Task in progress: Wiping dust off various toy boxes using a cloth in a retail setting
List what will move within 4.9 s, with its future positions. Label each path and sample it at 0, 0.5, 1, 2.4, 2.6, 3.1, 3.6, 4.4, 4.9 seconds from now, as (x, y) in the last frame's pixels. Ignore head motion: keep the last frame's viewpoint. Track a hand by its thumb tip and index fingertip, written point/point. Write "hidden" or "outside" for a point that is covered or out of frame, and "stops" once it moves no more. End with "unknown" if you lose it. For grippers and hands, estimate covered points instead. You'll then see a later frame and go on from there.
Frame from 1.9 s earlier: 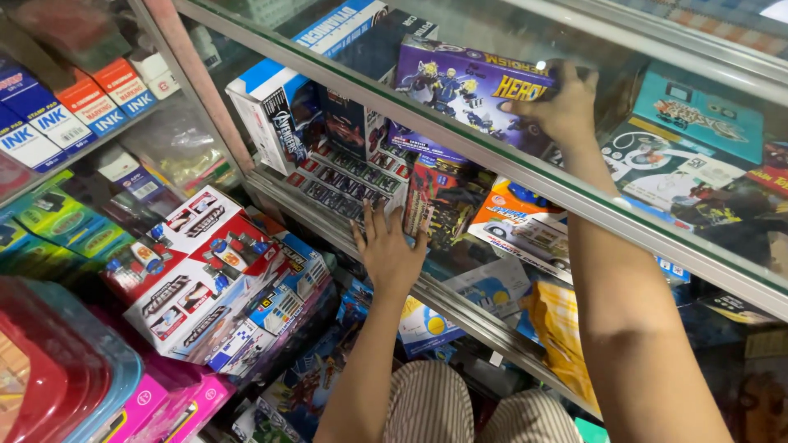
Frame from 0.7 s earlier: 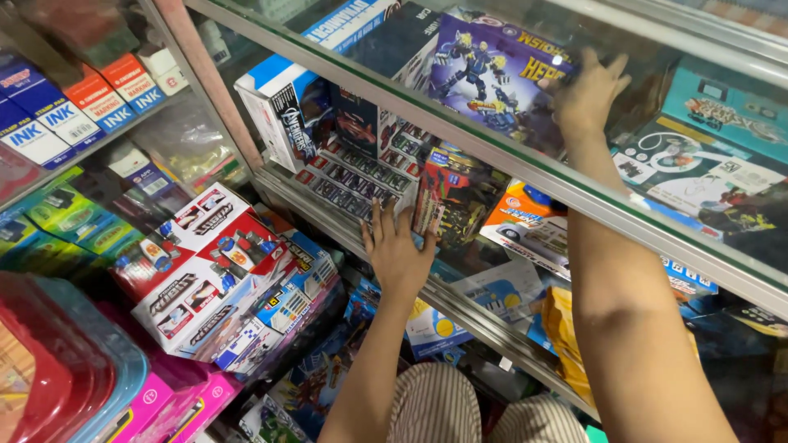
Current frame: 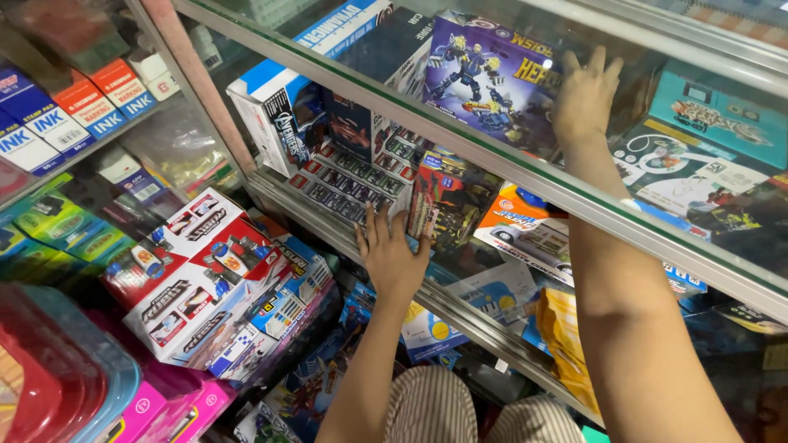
blue Heroism toy box: (318, 381) (318, 381) (318, 381) (290, 398) (270, 423) (271, 374) (452, 343) (434, 411) (491, 405)
yellow checked cloth: (564, 345) (564, 345) (564, 345) (564, 345) (564, 345) (564, 345) (564, 345) (638, 384) (699, 363)
left hand: (424, 234)/(405, 217) (418, 240)/(405, 217) (279, 422)/(274, 399) (299, 429)/(265, 432) outside outside outside/(388, 432) outside/(344, 434) outside/(394, 414)
right hand: (577, 99)/(568, 61) (513, 157)/(500, 145) (475, 396)/(462, 377) (511, 402)/(503, 386) (551, 417)/(542, 397) outside outside/(554, 391) (575, 430)/(603, 341) (747, 395)/(702, 400)

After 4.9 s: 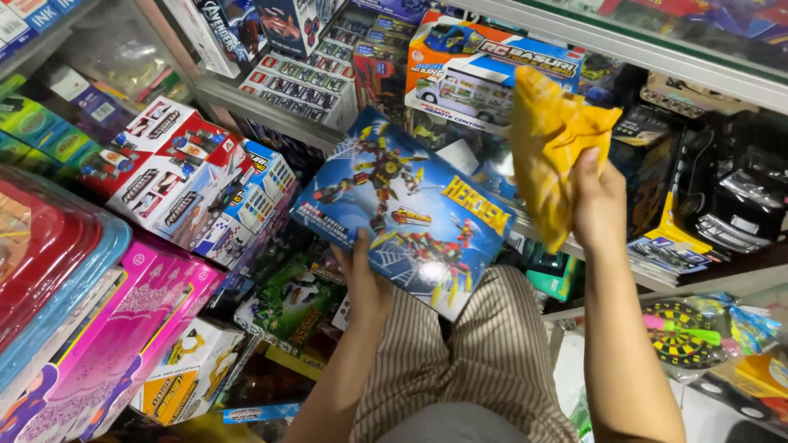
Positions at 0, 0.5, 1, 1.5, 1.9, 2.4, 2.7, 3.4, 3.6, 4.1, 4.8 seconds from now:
blue Heroism toy box: (404, 212) (412, 185) (469, 287) (425, 272) (419, 277) (351, 217) (401, 240) (403, 234) (356, 209) (385, 244) (337, 192)
yellow checked cloth: (554, 148) (465, 246) (429, 186) (486, 179) (461, 191) (466, 232) (473, 140) (476, 148) (442, 202) (451, 185) (447, 224)
left hand: (365, 222)/(330, 229) (384, 223)/(352, 224) (429, 272)/(405, 234) (407, 267)/(368, 227) (416, 273)/(383, 237) (322, 246)/(300, 228) (370, 251)/(325, 212) (364, 237)/(334, 201) (327, 215)/(282, 204) (331, 235)/(310, 215) (284, 234)/(299, 218)
right hand: (582, 157)/(561, 178) (431, 302)/(422, 249) (401, 234)/(376, 193) (453, 186)/(457, 177) (421, 208)/(428, 184) (457, 243)/(459, 252) (455, 182)/(466, 164) (466, 174)/(468, 140) (453, 228)/(434, 191) (454, 215)/(435, 174) (440, 242)/(457, 211)

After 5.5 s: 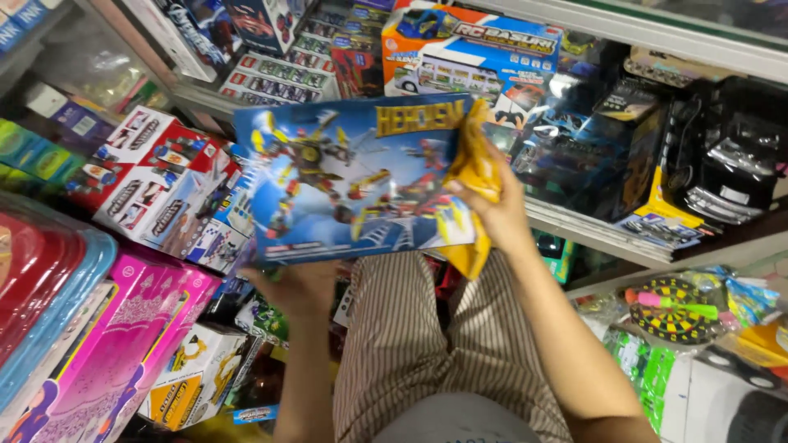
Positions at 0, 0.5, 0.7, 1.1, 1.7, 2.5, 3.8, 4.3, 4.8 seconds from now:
blue Heroism toy box: (357, 178) (349, 164) (318, 145) (356, 149) (388, 179) (424, 174) (389, 182) (377, 176) (408, 173)
yellow checked cloth: (474, 185) (486, 185) (487, 204) (407, 219) (444, 164) (406, 158) (506, 201) (513, 192) (532, 220)
left hand: (249, 266)/(280, 224) (276, 212)/(268, 206) (241, 198)/(232, 208) (284, 209)/(281, 219) (316, 216)/(302, 216) (317, 227)/(323, 200) (324, 212)/(311, 214) (303, 214)/(295, 220) (330, 213)/(327, 226)
right hand: (452, 189)/(481, 143) (487, 193)/(491, 165) (499, 204)/(499, 187) (386, 253)/(363, 218) (406, 176)/(399, 140) (374, 188)/(355, 140) (482, 216)/(476, 170) (512, 183)/(509, 205) (568, 195)/(549, 171)

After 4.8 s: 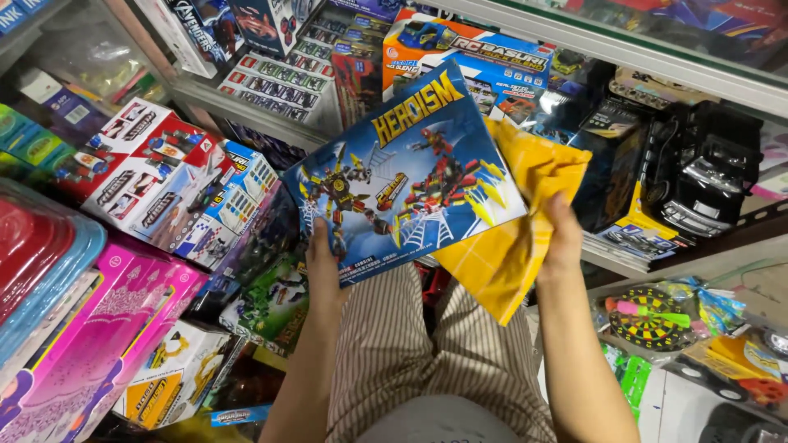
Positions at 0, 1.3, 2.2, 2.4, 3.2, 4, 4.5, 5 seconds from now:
blue Heroism toy box: (400, 172) (418, 204) (411, 199) (414, 208) (390, 205) (346, 173) (281, 163) (343, 107)
yellow checked cloth: (517, 221) (419, 271) (422, 244) (498, 193) (486, 176) (520, 180) (510, 182) (500, 176)
left hand: (323, 207)/(319, 221) (347, 234)/(322, 205) (326, 227)/(322, 196) (371, 218)/(322, 187) (331, 231)/(294, 204) (263, 237)/(276, 219) (253, 217)/(198, 225) (413, 161)/(340, 123)
right hand: (551, 198)/(534, 176) (419, 304)/(378, 268) (417, 281)/(381, 255) (473, 232)/(453, 186) (485, 193)/(480, 164) (540, 200)/(534, 169) (479, 210)/(495, 175) (393, 239)/(406, 176)

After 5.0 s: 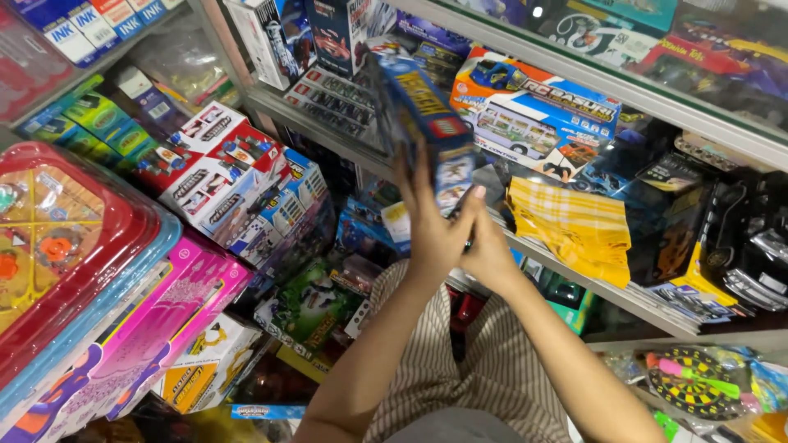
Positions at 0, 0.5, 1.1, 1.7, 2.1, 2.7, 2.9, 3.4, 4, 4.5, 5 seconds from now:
blue Heroism toy box: (421, 129) (459, 122) (397, 93) (397, 79) (397, 79) (397, 79) (397, 79) (407, 83) (418, 53) outside outside
orange and blue RC bus box: (534, 113) (534, 113) (534, 113) (524, 107) (539, 115) (552, 137) (563, 139) (572, 141) stops
left hand: (485, 191)/(422, 146) (475, 215)/(454, 164) (416, 177)/(396, 141) (436, 172)/(417, 121) (445, 185)/(431, 135) (439, 187)/(431, 137) (442, 191)/(436, 142) (426, 171)/(403, 132) (417, 169)/(378, 136) stops
right hand: (442, 259)/(464, 200) (471, 201)/(505, 154) (432, 161)/(460, 133) (534, 136)/(576, 91) (562, 135)/(607, 104) (595, 176)/(629, 140) (607, 182)/(643, 143) (452, 136)/(491, 83) (483, 61)/(498, 19) (506, 44)/(534, 6) (503, 23)/outside

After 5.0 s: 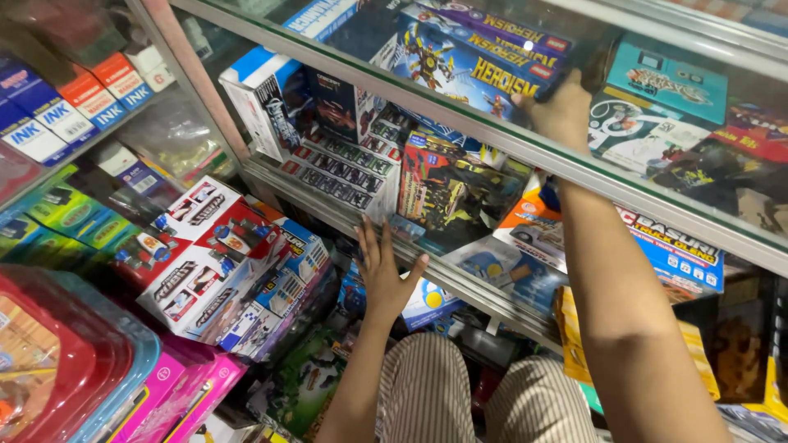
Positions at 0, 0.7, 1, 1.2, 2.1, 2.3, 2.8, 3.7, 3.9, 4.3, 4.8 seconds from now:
blue Heroism toy box: (474, 74) (460, 77) (463, 72) (462, 68) (465, 75) (467, 69) (467, 69) (498, 92) hidden hidden hidden
green Heroism toy box: (305, 381) (305, 381) (305, 381) (305, 381) (305, 381) (305, 381) (305, 381) (305, 381) (305, 381) (317, 361) (306, 370)
left hand: (430, 258)/(385, 223) (430, 256)/(384, 221) (430, 251)/(395, 211) (435, 225)/(415, 192) (423, 208)/(416, 202) (423, 208)/(414, 200) (421, 208)/(414, 197) (414, 309)/(406, 292) (366, 377)/(356, 363) (326, 402)/(300, 412) (316, 384)/(291, 396)
right hand: (518, 106)/(551, 84) (520, 123)/(548, 84) (514, 117)/(546, 88) (509, 116)/(540, 88) (505, 98)/(549, 56) (508, 96)/(555, 50) (509, 93)/(540, 49) (449, 318)/(428, 285) (482, 356)/(462, 326) (498, 336)/(489, 321) (499, 347)/(493, 330)

